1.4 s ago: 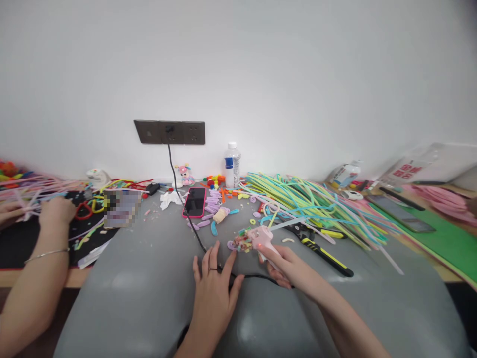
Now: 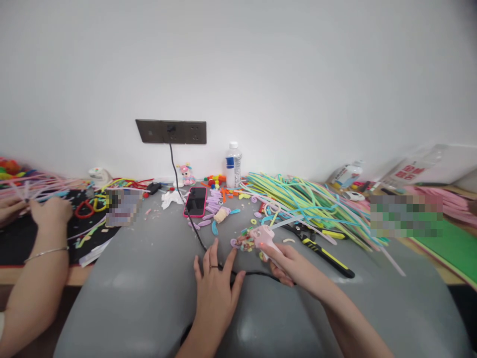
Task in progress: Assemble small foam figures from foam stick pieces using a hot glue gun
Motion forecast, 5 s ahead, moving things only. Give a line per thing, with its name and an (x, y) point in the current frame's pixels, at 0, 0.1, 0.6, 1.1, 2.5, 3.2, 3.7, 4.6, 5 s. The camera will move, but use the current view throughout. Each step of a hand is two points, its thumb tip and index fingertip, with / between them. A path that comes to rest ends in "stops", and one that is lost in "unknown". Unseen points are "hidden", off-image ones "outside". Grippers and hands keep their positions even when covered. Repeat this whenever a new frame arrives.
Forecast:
pink hot glue gun: (264, 239) (264, 238) (267, 236) (269, 235) (269, 236) (290, 243) stops
left hand: (234, 268)/(235, 249) (234, 268)/(235, 249) (234, 268)/(237, 249) (233, 269)/(239, 250) (234, 268)/(238, 248) (240, 274)/(247, 254) (245, 263)/(246, 244) stops
right hand: (259, 242)/(265, 261) (259, 242)/(265, 260) (264, 239)/(272, 261) (264, 238)/(274, 260) (264, 238)/(272, 258) (288, 245)/(279, 259) (284, 245)/(279, 263) (283, 246)/(283, 267) (282, 246)/(285, 267)

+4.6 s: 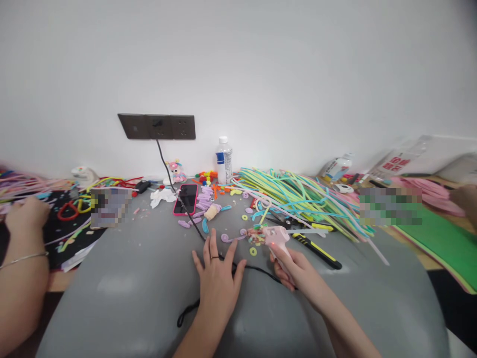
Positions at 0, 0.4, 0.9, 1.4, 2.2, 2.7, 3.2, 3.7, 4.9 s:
pink hot glue gun: (276, 239) (275, 238) (293, 233) (256, 224) (139, 239) (134, 239) stops
small yellow coil: (244, 217) (244, 217) (244, 217) (244, 217) (244, 217) (244, 217) (245, 218) (246, 219) (242, 231)
left hand: (236, 258)/(236, 241) (237, 258)/(236, 240) (236, 257)/(236, 240) (211, 283)/(211, 258) (184, 297)/(190, 281) (167, 300)/(164, 282) (207, 281)/(204, 277) (236, 269)/(237, 251) (242, 262)/(235, 238)
right hand: (270, 242)/(272, 262) (270, 242)/(274, 262) (289, 235)/(275, 244) (261, 222)/(234, 252) (151, 249)/(152, 231) (250, 217)/(245, 215) (247, 218)/(244, 217) (248, 218)/(246, 219) (245, 224)/(242, 227)

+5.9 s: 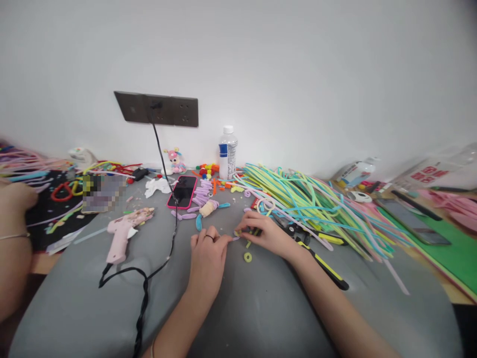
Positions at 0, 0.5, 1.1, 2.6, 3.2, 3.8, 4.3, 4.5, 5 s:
small yellow coil: (247, 257) (247, 257) (247, 257) (247, 257) (240, 252) (216, 230) stops
left hand: (223, 240)/(231, 241) (220, 236)/(231, 235) (222, 237)/(233, 238) (210, 250)/(220, 245) (206, 258)/(216, 251) (206, 257)/(215, 250) (204, 253)/(211, 252) (205, 243)/(211, 242) (216, 233)/(222, 229)
right hand: (239, 232)/(236, 234) (244, 231)/(240, 232) (240, 230)/(236, 234) (251, 260)/(247, 258) (246, 251)/(244, 253) (216, 232)/(218, 231) (229, 229)/(229, 229) (229, 238)/(226, 240) (227, 239)/(224, 241)

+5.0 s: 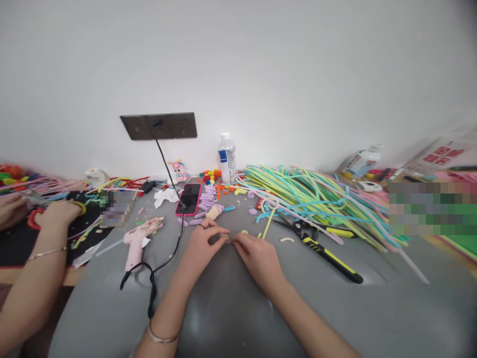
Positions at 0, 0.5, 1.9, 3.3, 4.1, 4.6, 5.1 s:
left hand: (224, 237)/(230, 232) (224, 240)/(231, 237) (221, 240)/(226, 238) (223, 244)/(223, 227) (198, 226)/(196, 219) (201, 227)/(202, 222) (213, 216)/(210, 214)
right hand: (235, 242)/(232, 244) (235, 242)/(233, 246) (237, 241)/(234, 238) (247, 238)/(245, 222) (273, 218)/(276, 210) (273, 219)/(271, 212) (277, 217)/(275, 212)

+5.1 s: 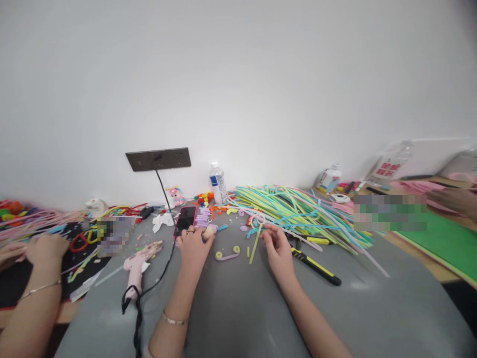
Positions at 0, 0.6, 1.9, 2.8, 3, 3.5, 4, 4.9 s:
beige and purple foam figure: (209, 232) (206, 231) (223, 279) (226, 288) (226, 287) (225, 282) (227, 282) (231, 288)
left hand: (210, 235)/(207, 234) (208, 234)/(200, 232) (226, 286)/(226, 268) (228, 296)/(229, 274) (228, 296)/(228, 274) (225, 288)/(227, 273) (228, 289)/(228, 277) (233, 297)/(234, 283)
right hand: (264, 231)/(263, 227) (264, 231)/(263, 227) (237, 277)/(226, 273) (237, 287)/(238, 293) (239, 286)/(239, 293) (238, 281)/(233, 283) (239, 286)/(233, 270) (240, 291)/(236, 284)

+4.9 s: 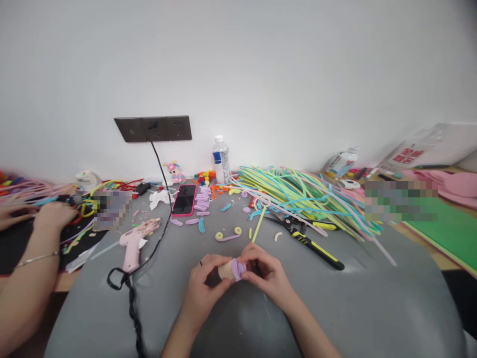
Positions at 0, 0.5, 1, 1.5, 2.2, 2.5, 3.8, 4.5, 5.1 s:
beige and purple foam figure: (233, 270) (231, 270) (230, 270) (229, 267) (229, 268) (227, 266) (224, 248) (223, 250) (221, 246)
left hand: (232, 276)/(234, 263) (231, 276)/(231, 263) (231, 275)/(230, 264) (227, 272)/(227, 265) (228, 273)/(227, 266) (227, 271)/(224, 266) (223, 253)/(221, 253) (225, 253)/(220, 254) (225, 250)/(218, 243)
right hand: (243, 274)/(237, 265) (241, 277)/(235, 263) (242, 275)/(234, 262) (238, 269)/(234, 263) (238, 264)/(236, 267) (242, 262)/(237, 262) (234, 244)/(234, 250) (234, 245)/(231, 248) (246, 238)/(237, 232)

